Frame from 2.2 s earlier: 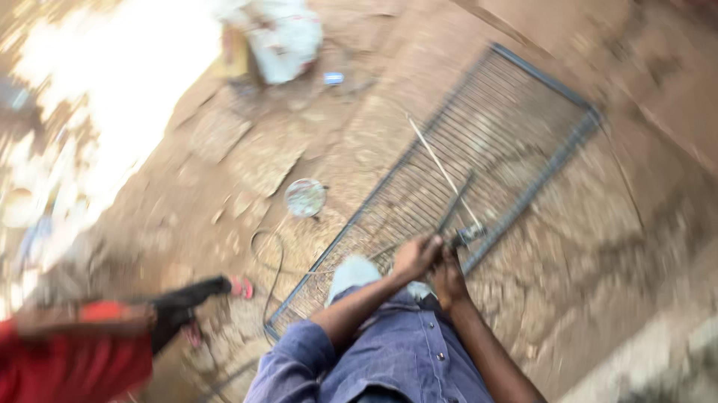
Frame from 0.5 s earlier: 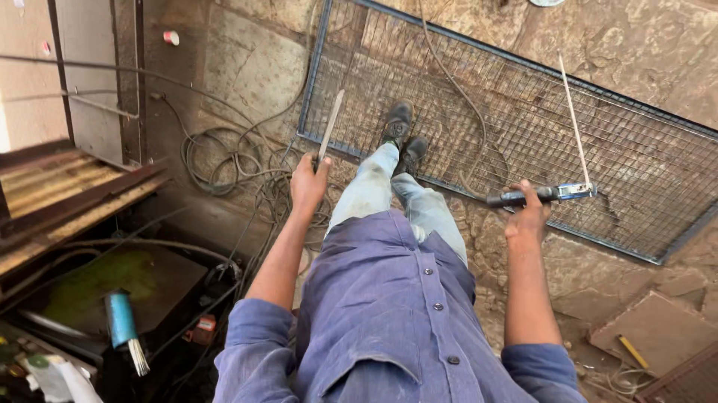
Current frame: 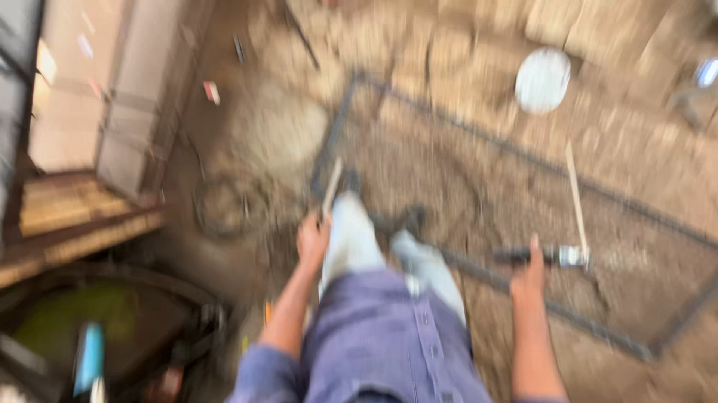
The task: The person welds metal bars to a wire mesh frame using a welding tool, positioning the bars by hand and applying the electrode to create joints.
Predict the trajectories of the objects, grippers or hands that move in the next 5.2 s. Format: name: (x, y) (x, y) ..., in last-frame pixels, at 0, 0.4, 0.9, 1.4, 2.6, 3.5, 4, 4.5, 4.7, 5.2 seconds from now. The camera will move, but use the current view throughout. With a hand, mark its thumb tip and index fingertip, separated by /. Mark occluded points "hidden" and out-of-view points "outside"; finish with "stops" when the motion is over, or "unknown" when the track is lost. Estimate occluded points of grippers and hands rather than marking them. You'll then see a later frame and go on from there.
welding electrode holder with rod: (541, 255) (483, 248) (441, 223) (457, 107) (444, 142) (465, 160) (458, 159) (436, 127) (427, 124) (372, 127)
short flat metal strip: (331, 190) (311, 171) (304, 124) (319, 7) (357, 145) (374, 179) (336, 109) stops
left hand: (331, 219)/(321, 210) (309, 198)/(304, 187) (303, 148)/(292, 147) (304, 38)/(304, 35) (346, 150)/(356, 147) (368, 176)/(379, 178) (339, 50)/(331, 51) (341, 3)/outside (342, 3)/outside outside/(339, 15)
right hand: (537, 234)/(537, 235) (492, 226)/(484, 233) (443, 210)/(445, 197) (473, 102)/(466, 100) (454, 130)/(449, 135) (476, 146)/(470, 150) (472, 147)/(457, 149) (450, 119)/(444, 121) (422, 119)/(426, 124) (349, 132)/(373, 128)

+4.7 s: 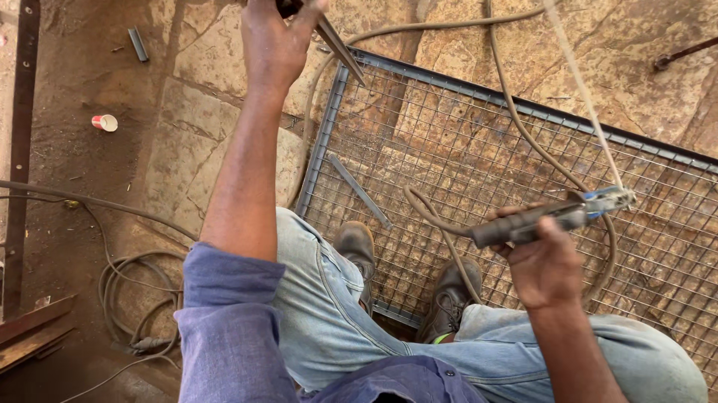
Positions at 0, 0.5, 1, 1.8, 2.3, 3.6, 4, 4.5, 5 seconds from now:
welding electrode holder with rod: (550, 218) (418, 196) (420, 196) (423, 195) (428, 204) (429, 209) (431, 210) (435, 211) (451, 213)
long angle iron bar: (328, 34) (311, 43) (274, 16) outside outside outside outside outside outside
left hand: (321, 1)/outside outside/(319, 26) (308, 12)/(318, 24) outside/(318, 5) (298, 20)/(304, 42) (308, 2)/(314, 24) outside/(319, 22) outside/(329, 19) outside/(320, 6)
right hand: (542, 216)/(538, 209) (383, 215)/(418, 194) (386, 215)/(420, 197) (388, 214)/(424, 195) (390, 223)/(425, 207) (391, 227)/(421, 221) (393, 225)/(422, 218) (397, 224)/(426, 210) (408, 224)/(439, 208)

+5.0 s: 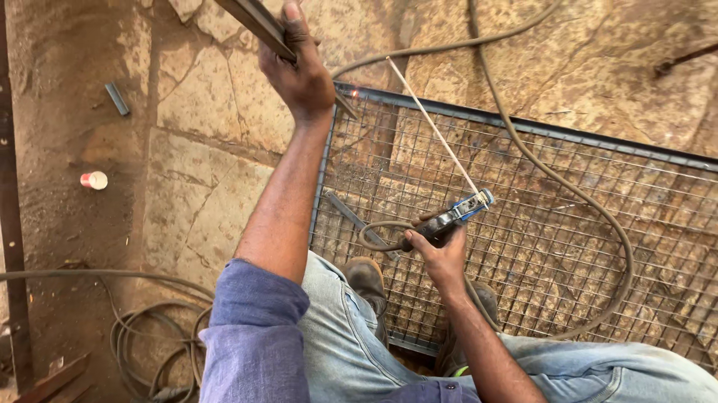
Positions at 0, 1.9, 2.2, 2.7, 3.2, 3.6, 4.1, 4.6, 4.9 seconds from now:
welding electrode holder with rod: (451, 218) (456, 224) (450, 219) (433, 220) (424, 222) (422, 221) (423, 222) (428, 220) (429, 220)
long angle iron bar: (269, 31) (321, 51) (336, 48) (287, 9) (246, 26) (248, 25) (254, 23) (268, 12) (284, 13)
left hand: (290, 14)/(307, 34) outside/(286, 9) outside/(304, 17) outside/(323, 24) (302, 23)/(315, 44) (303, 19)/(315, 42) (304, 15)/(319, 39) (307, 2)/(320, 37) (311, 1)/(325, 37)
right hand: (410, 233)/(439, 215) (433, 224)/(446, 216) (420, 226)/(441, 216) (397, 234)/(427, 222) (389, 235)/(427, 219) (389, 238)/(422, 222) (388, 237)/(425, 219) (389, 233)/(421, 221) (390, 231)/(420, 219)

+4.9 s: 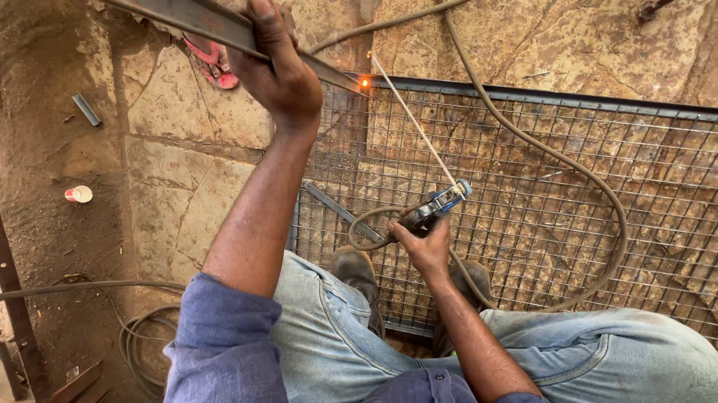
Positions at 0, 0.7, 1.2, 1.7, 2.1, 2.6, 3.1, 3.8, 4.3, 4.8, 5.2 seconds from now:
welding electrode holder with rod: (432, 209) (455, 202) (497, 200) outside (601, 191) (526, 197) (491, 172) stops
long angle iron bar: (236, 30) (317, 53) (283, 44) outside outside (400, 31) (389, 44) (386, 43) (392, 52) (412, 42) (406, 41)
left hand: (260, 12)/(284, 45) outside outside outside outside outside outside outside outside outside outside
right hand: (393, 226)/(423, 208) (417, 207)/(440, 198) (457, 204)/(503, 180) outside (545, 211)/(579, 191) (490, 213)/(523, 183) (464, 200)/(498, 162) (461, 198)/(494, 164) (463, 200)/(498, 162) stops

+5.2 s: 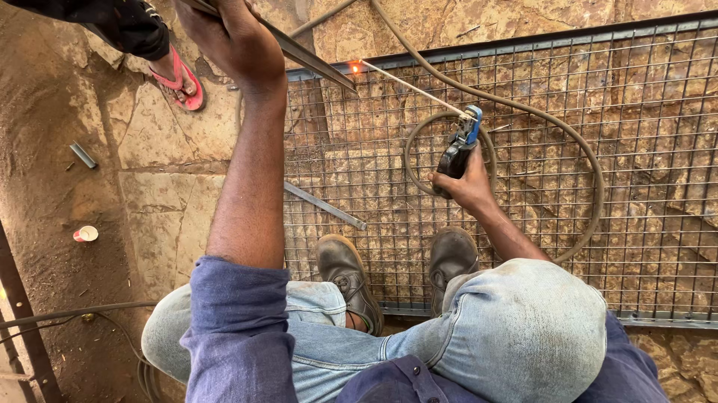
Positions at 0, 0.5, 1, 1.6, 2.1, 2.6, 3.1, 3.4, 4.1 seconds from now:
welding electrode holder with rod: (458, 150) (472, 155) (532, 178) (554, 208) (589, 224) (582, 215) (545, 216) (530, 221) (530, 206)
long angle iron bar: (286, 46) (287, 31) (246, 12) (299, 85) (299, 85) (299, 85) (299, 85) (299, 85) (369, 90)
welding cable: (518, 109) (518, 109) (518, 109) (518, 109) (478, 108) (436, 151) (382, 197) stops
left hand: outside/(228, 16) outside outside (447, 150)/(434, 129) (478, 140)/(471, 98) (448, 161)/(423, 153) (379, 189)/(363, 202) (296, 106)/(290, 120) (334, 16)/(332, 33)
right hand: (435, 177)/(464, 136) (446, 177)/(468, 146) (536, 180)/(527, 168) (577, 210)/(558, 195) (624, 236)/(598, 207) (614, 219)/(585, 193) (576, 212)/(544, 202) (563, 215)/(532, 204) (508, 211)/(520, 195)

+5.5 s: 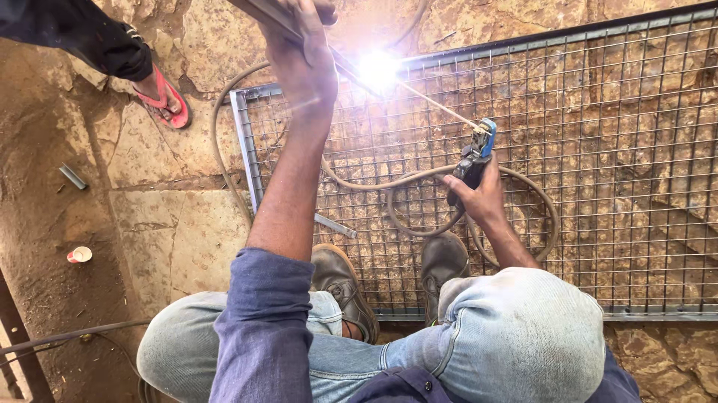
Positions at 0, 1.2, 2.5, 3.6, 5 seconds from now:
welding electrode holder with rod: (472, 160) (478, 164) (524, 190) (525, 192) (495, 156)
long angle iron bar: (289, 25) (311, 16) (323, 4) (444, 12) outside
left hand: (302, 7)/outside (312, 5)/outside (309, 24)/outside (405, 5)/outside (410, 9)/outside
right hand: (448, 178)/(473, 151) (456, 178)/(476, 153) (496, 194)/(519, 178) (495, 193)/(521, 179) (471, 156)/(491, 146)

